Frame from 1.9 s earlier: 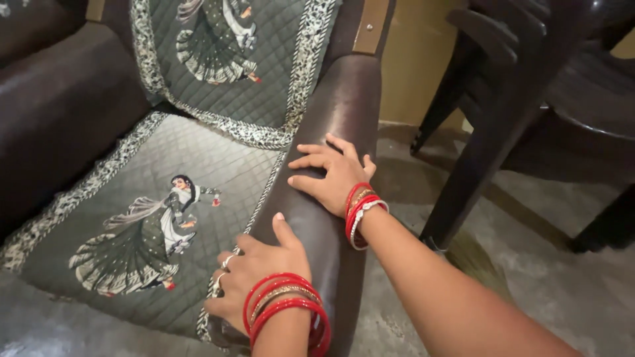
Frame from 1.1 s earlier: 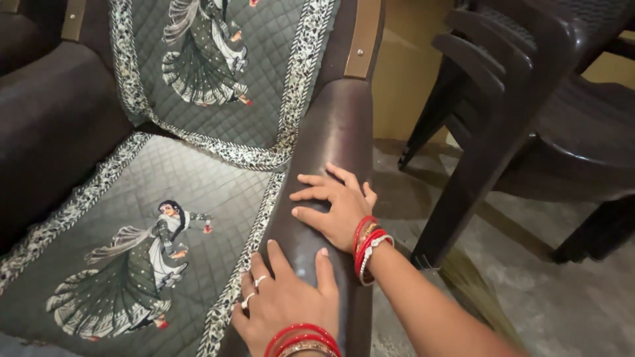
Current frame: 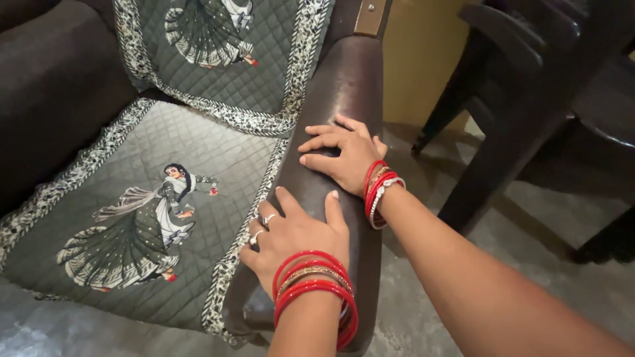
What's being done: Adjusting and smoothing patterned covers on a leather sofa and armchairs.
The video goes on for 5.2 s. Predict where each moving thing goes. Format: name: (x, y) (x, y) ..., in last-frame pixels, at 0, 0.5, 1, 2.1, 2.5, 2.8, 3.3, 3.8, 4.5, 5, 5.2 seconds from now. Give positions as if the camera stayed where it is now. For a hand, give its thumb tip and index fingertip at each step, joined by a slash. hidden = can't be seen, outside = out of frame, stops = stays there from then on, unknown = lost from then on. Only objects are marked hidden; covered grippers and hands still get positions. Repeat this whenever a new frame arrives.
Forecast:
brown leather armchair with patterned covers: (203, 127) (197, 122) (208, 121) (207, 120) (197, 114) (192, 101) stops
left hand: (329, 198)/(272, 189) (337, 189)/(278, 181) (363, 184)/(305, 182) (334, 163)/(285, 170) (318, 175)/(277, 162) (196, 225)/(185, 214) outside outside outside outside outside
right hand: (304, 166)/(304, 152) (312, 158)/(308, 146) (331, 153)/(328, 143) (318, 144)/(315, 133) (320, 154)/(311, 130) (315, 167)/(302, 133) (68, 195)/(96, 169) outside outside outside outside

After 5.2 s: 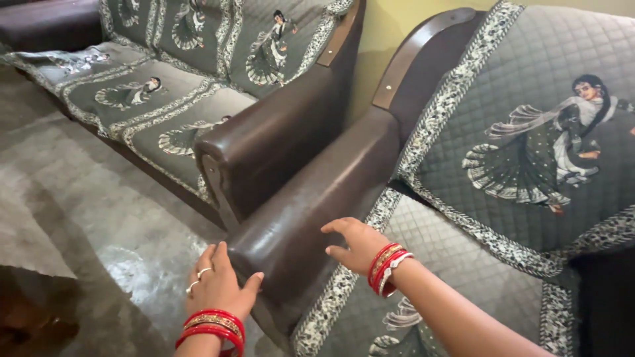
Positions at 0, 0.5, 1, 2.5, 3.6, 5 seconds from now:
brown leather armchair with patterned covers: (461, 243) (461, 243) (432, 220) (397, 218) (377, 216) (386, 214)
left hand: (257, 277)/(217, 243) (241, 262)/(209, 235) (255, 221)/(236, 215) (261, 212)/(244, 220) (263, 195)/(260, 182) (271, 181)/(267, 172)
right hand: (331, 249)/(327, 227) (286, 243)/(283, 216) (277, 228)/(273, 199) (265, 200)/(282, 180) (267, 186)/(302, 173) (276, 175)/(310, 163)

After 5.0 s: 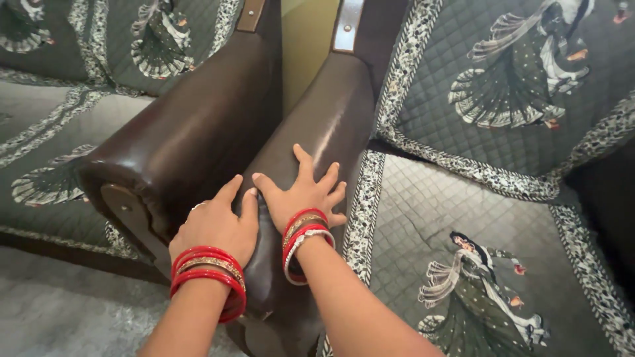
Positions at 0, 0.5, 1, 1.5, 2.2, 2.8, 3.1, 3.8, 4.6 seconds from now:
brown leather armchair with patterned covers: (461, 193) (481, 195) (467, 169) stops
left hand: (252, 194)/(234, 178) (243, 203)/(229, 185) (230, 269)/(227, 223) outside/(381, 352) unknown
right hand: (253, 180)/(301, 146) (272, 199)/(295, 162) (398, 305)/(399, 254) outside/(584, 300) unknown

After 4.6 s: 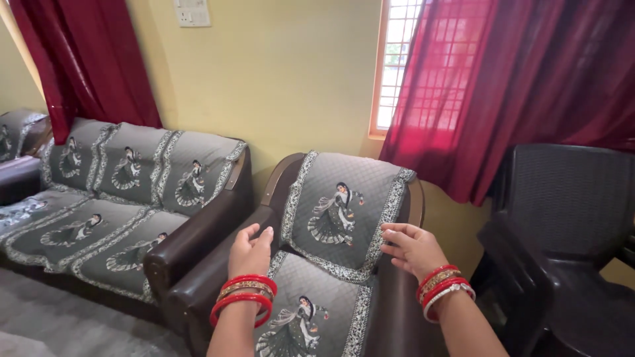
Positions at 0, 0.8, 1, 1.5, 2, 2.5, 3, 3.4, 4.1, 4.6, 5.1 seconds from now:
left hand: (269, 230)/(257, 226) (329, 178)/(316, 178) (345, 174)/(331, 174) (389, 173)/(373, 175) (392, 174)/(375, 176) (370, 171)/(354, 174) (370, 174)/(351, 175) (390, 169)/(370, 162) (407, 170)/(386, 161) (391, 178)/(374, 161) (379, 182)/(363, 166)
right hand: (389, 231)/(383, 229) (428, 183)/(422, 184) (435, 178)/(429, 179) (461, 165)/(454, 166) (456, 168)/(447, 169) (440, 163)/(433, 164) (422, 171)/(418, 173) (424, 168)/(421, 168) (414, 176)/(411, 176) (410, 192)/(411, 183) (402, 194)/(407, 181)

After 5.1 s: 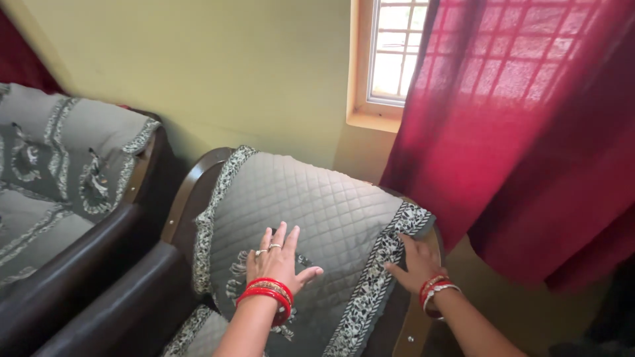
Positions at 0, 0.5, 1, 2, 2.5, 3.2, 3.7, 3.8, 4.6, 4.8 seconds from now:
brown leather armchair with patterned covers: (273, 307) (271, 292) (267, 273) (264, 269) (269, 273) (270, 272) (274, 271) (275, 271) (269, 273) (274, 270)
left hand: (321, 274)/(294, 226) (319, 257)/(297, 206) (341, 252)/(300, 194) (346, 243)/(299, 193) (349, 240)/(303, 192) (351, 239)/(305, 191) (350, 241)/(303, 192) (349, 240)/(304, 191) (346, 238)/(300, 191) (344, 240)/(299, 191)
right hand: (388, 267)/(404, 235) (372, 254)/(385, 222) (387, 240)/(407, 221) (391, 230)/(405, 211) (394, 227)/(406, 208) (398, 227)/(409, 209) (396, 229)/(409, 212) stops

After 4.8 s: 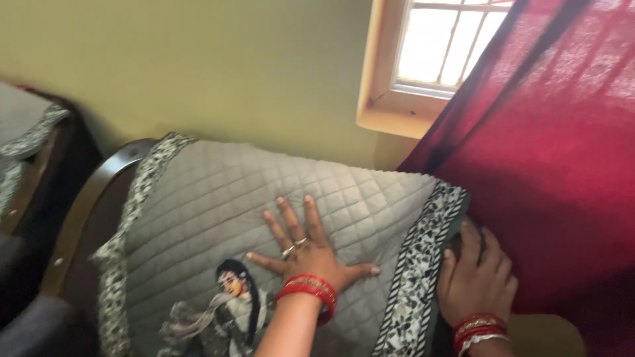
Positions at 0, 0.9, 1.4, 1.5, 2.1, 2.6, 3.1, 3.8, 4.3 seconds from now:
brown leather armchair with patterned covers: (263, 293) outside stops
left hand: (376, 277)/(298, 198) outside outside outside unknown
right hand: (448, 251)/(467, 222) (398, 341)/(419, 283) outside outside unknown

